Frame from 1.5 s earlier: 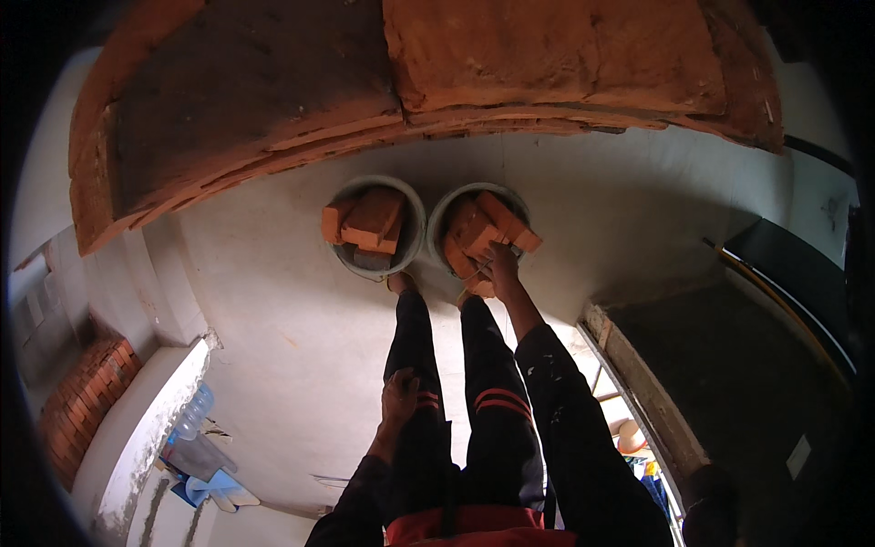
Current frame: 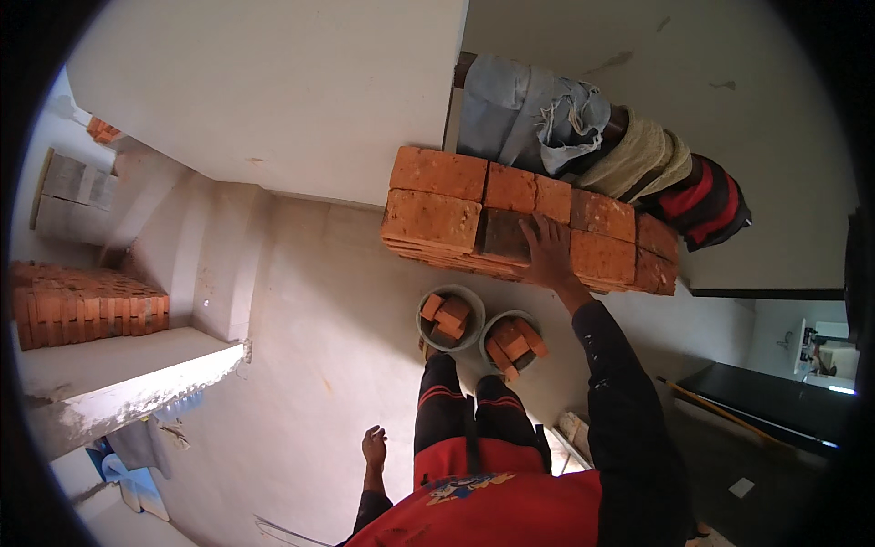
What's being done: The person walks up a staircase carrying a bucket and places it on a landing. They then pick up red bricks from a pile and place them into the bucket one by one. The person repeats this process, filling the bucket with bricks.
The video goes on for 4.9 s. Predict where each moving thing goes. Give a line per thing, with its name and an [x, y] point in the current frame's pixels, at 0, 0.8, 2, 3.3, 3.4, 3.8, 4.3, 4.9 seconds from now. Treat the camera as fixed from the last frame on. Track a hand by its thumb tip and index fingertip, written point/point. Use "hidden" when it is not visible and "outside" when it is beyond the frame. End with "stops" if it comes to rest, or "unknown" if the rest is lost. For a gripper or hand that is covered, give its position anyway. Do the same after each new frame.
dark brown brick: [507, 235] [507, 235] [507, 235] [507, 235] [507, 235] [513, 234] [514, 252] [544, 407]
left hand: [381, 431]/[379, 427] [384, 415]/[382, 412] [413, 410]/[408, 411] [432, 420]/[432, 421] [425, 422]/[425, 425] [390, 416]/[384, 416] [385, 422]/[379, 421] [401, 426]/[394, 420]
right hand: [517, 267]/[524, 222] [519, 263]/[524, 220] [522, 259]/[525, 215] [527, 255]/[525, 210] [529, 258]/[530, 215] [531, 264]/[521, 220] [535, 280]/[521, 242] [544, 431]/[558, 399]

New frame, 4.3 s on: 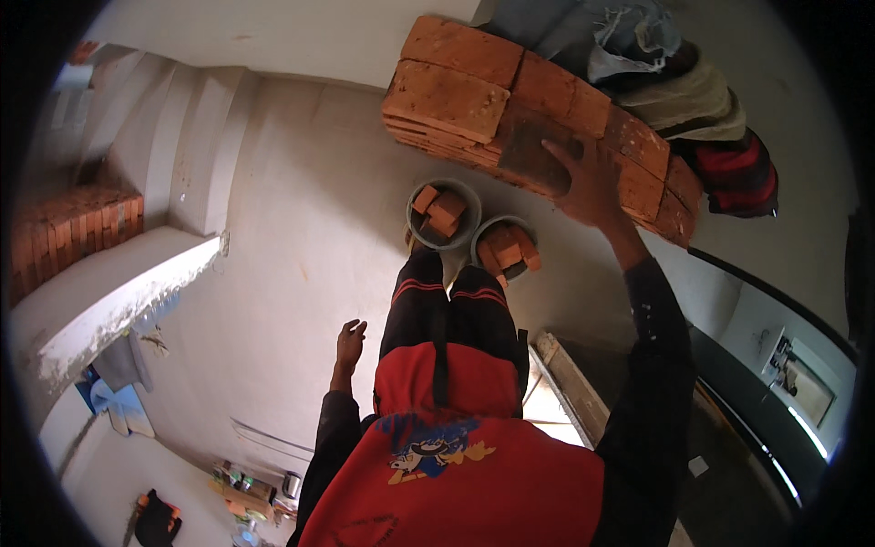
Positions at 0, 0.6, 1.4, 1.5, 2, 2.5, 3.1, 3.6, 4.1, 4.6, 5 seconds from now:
dark brown brick: [539, 152] [537, 327] [521, 273] [521, 270] [516, 262] [521, 265] [511, 266] [507, 255] stops
left hand: [364, 324]/[357, 321] [381, 328]/[373, 321] [414, 357]/[392, 341] [414, 358]/[392, 342] [470, 284]/[472, 264] [498, 270]/[509, 259] [501, 253]/[493, 240] [485, 243]/[483, 228] [442, 297]/[430, 287] [399, 338]/[379, 327] [361, 338]/[357, 333]
right hand: [558, 189]/[550, 143] [530, 354]/[549, 322] [517, 294]/[527, 276] [515, 289]/[526, 271] [509, 281]/[519, 262] [513, 281]/[532, 273] [510, 276]/[518, 278] [508, 269]/[515, 268] [489, 323]/[497, 322] [491, 353]/[484, 358] [504, 334]/[504, 336]

